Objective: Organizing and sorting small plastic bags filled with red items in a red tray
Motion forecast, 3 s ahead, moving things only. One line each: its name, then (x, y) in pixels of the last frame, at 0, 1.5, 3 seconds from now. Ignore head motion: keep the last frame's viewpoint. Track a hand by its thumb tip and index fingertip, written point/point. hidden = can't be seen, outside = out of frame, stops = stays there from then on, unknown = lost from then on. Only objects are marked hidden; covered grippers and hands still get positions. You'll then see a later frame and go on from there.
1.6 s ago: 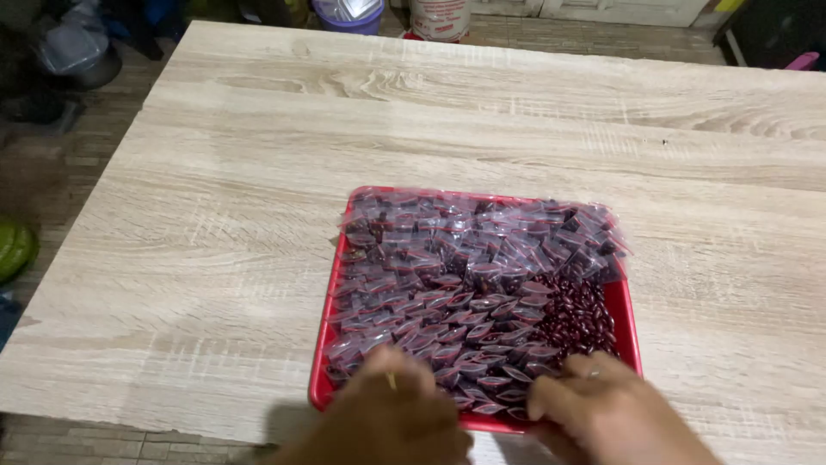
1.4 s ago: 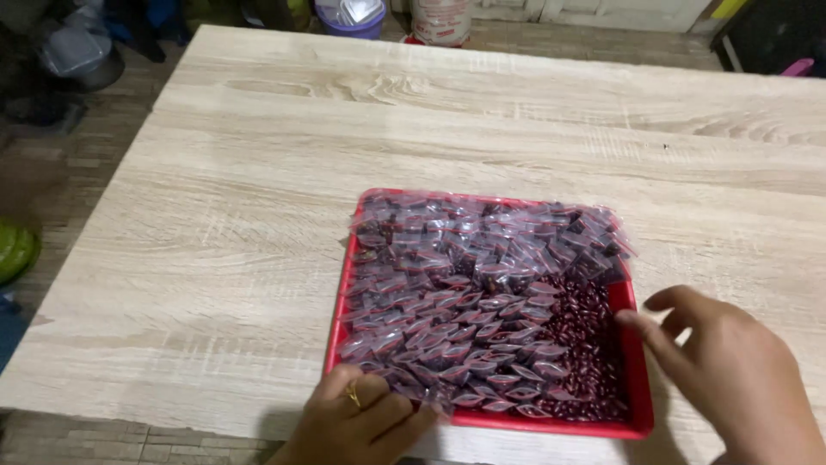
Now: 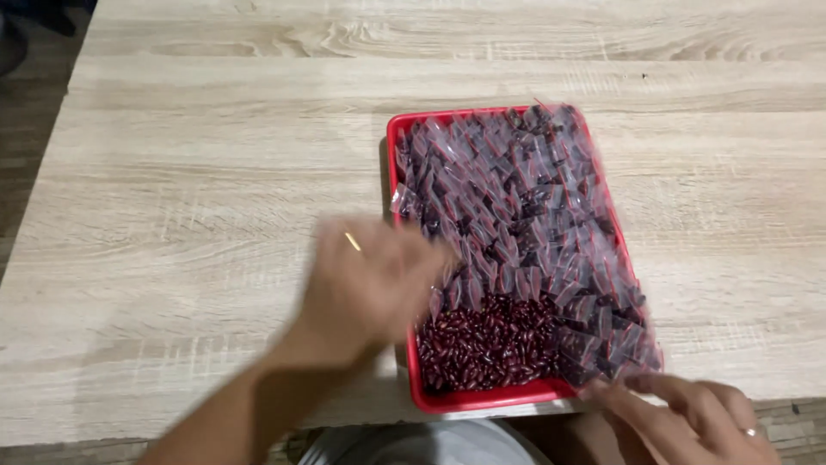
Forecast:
small zip bag of red beads: hidden (493, 370) (474, 333)
left hand: (446, 248)/(418, 294) (494, 381)/(492, 349) (457, 324)/(457, 335)
right hand: (610, 408)/(596, 383) (526, 362)/(530, 358) (485, 362)/(477, 341)

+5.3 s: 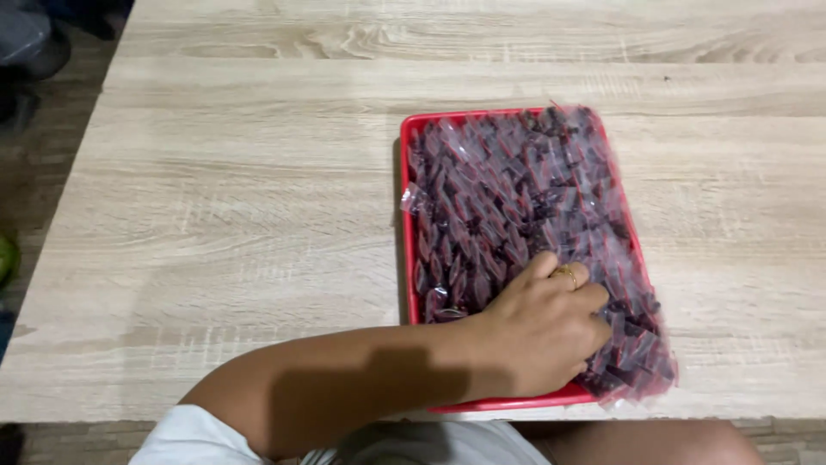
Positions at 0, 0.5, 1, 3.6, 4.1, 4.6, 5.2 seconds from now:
small zip bag of red beads: hidden hidden hidden (526, 416) (537, 359) (479, 337) (470, 321)
left hand: (583, 360)/(583, 341) (580, 373)/(581, 344) (565, 362)/(571, 367) (505, 427)/(536, 406) (469, 369)/(475, 328) (438, 335)/(440, 329) (427, 307)/(419, 325)

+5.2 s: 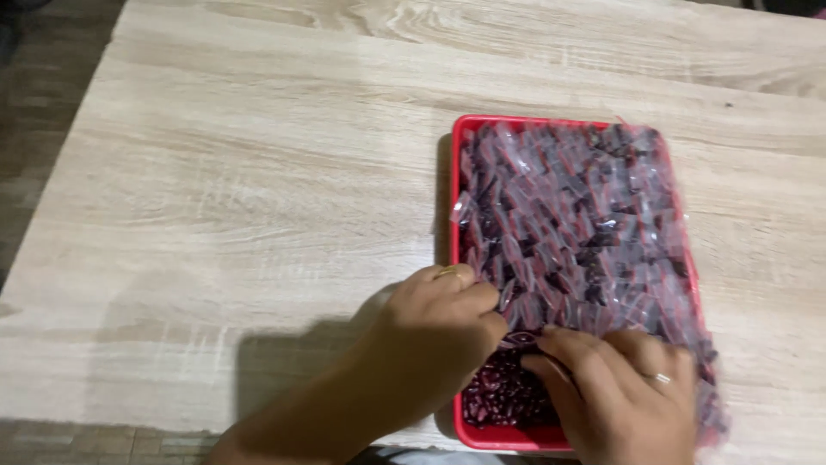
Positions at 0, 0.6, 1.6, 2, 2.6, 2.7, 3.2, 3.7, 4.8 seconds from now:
small zip bag of red beads: hidden (645, 422) (563, 405) (557, 401) (559, 402) (563, 401) (571, 388) (593, 383) (549, 336)
left hand: (479, 322)/(470, 341) (552, 413)/(560, 384) (569, 430)/(576, 389) (562, 421)/(569, 381) (561, 420)/(570, 381) (562, 421)/(571, 379) (566, 401)/(571, 365) (569, 402)/(579, 357) (524, 327)/(511, 336)
right hand: (531, 350)/(549, 345) (683, 429)/(655, 414) (559, 431)/(564, 388) (598, 436)/(577, 408) (587, 435)/(579, 383) (594, 437)/(584, 384) (569, 397)/(572, 383) (623, 402)/(610, 387) (590, 368)/(589, 347)

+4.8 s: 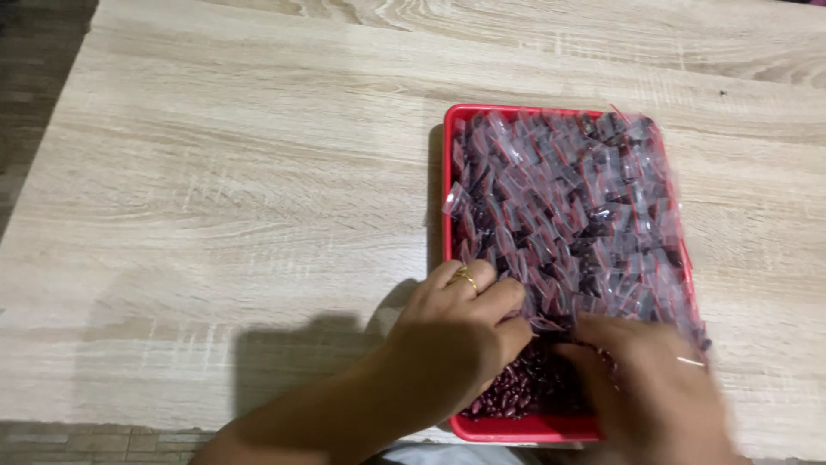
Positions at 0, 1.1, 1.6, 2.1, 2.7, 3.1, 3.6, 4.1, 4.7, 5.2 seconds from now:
small zip bag of red beads: hidden (644, 378) (647, 375) (599, 376) (580, 376) (598, 358) (561, 340) (547, 326) (549, 329) hidden
small zip bag of red beads: hidden hidden hidden hidden hidden hidden hidden hidden (651, 381) (614, 392)
left hand: (517, 322)/(504, 331) (556, 366)/(540, 354) (553, 366)/(544, 352) (587, 416)/(599, 334) (564, 375)/(586, 340) (577, 370)/(585, 324) (530, 322)/(512, 352) (522, 325)/(509, 349) (528, 335)/(519, 354) (601, 425)/(607, 357)
right hand: (583, 361)/(582, 340) (655, 381)/(657, 362) (663, 369)/(683, 348) (625, 385)/(647, 402) (572, 373)/(586, 358) (617, 371)/(625, 357) (565, 415)/(575, 336) (555, 387)/(563, 336) (637, 369)/(658, 369) (637, 409)/(632, 398)

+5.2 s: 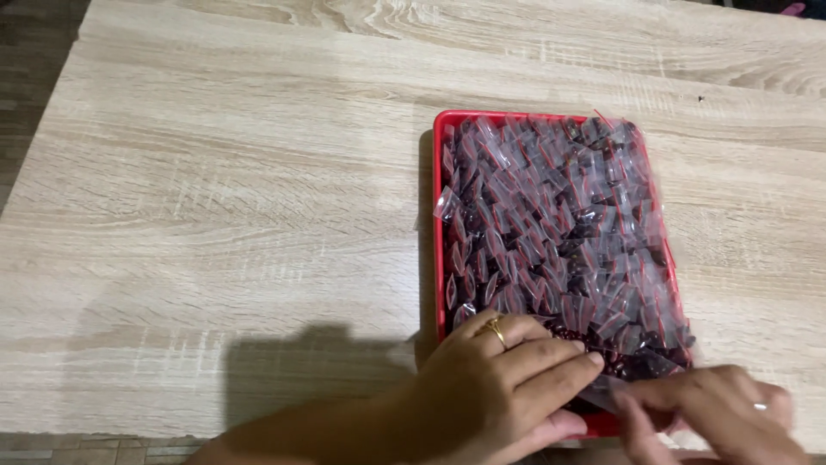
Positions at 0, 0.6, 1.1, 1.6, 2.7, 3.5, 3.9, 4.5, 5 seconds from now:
small zip bag of red beads: (604, 393) (584, 381) (580, 381) (562, 335) (549, 331) hidden hidden hidden hidden
small zip bag of red beads: hidden hidden hidden hidden (641, 398) (590, 396) (578, 380) (578, 389) (580, 392)
left hand: (590, 425)/(595, 358) (581, 383)/(579, 348) (578, 380)/(579, 338) (538, 324)/(523, 350) (531, 336)/(525, 344) (590, 411)/(598, 352) (582, 390)/(580, 348) (573, 402)/(580, 355) (574, 411)/(582, 356)
right hand: (627, 410)/(622, 398) (611, 416)/(601, 389) (598, 388)/(593, 368) (606, 359)/(580, 328) (658, 395)/(679, 389) (607, 401)/(609, 403) (615, 411)/(626, 392) (579, 415)/(614, 398) (575, 400)/(607, 389)

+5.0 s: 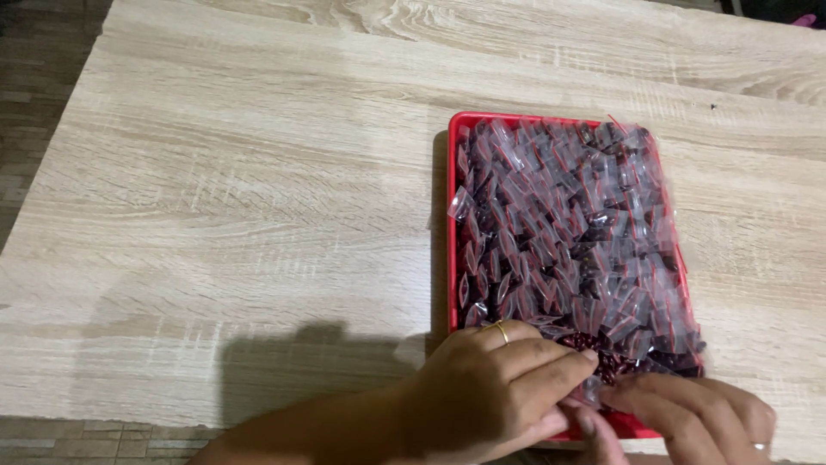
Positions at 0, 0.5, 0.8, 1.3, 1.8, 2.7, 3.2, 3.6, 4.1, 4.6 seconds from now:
small zip bag of red beads: (587, 391) (586, 384) (596, 357) (486, 342) (488, 342) hidden hidden hidden hidden hidden
small zip bag of red beads: hidden hidden hidden hidden hidden (575, 440) (586, 439) (594, 442) (572, 420) (554, 386)
left hand: (581, 410)/(590, 355) (584, 387)/(586, 348) (526, 340)/(525, 322) (453, 342)/(449, 344) (466, 341)/(462, 351) (574, 463)/(606, 415) (569, 459)/(606, 430) (575, 463)/(599, 430) (580, 436)/(588, 410) (553, 397)/(546, 374)
right hand: (581, 400)/(613, 390) (581, 392)/(586, 370) (633, 382)/(629, 369) (503, 366)/(496, 335) (543, 387)/(566, 361) outside (663, 463)/(616, 430) (624, 443)/(624, 440) (564, 424)/(580, 379) (590, 407)/(576, 387)

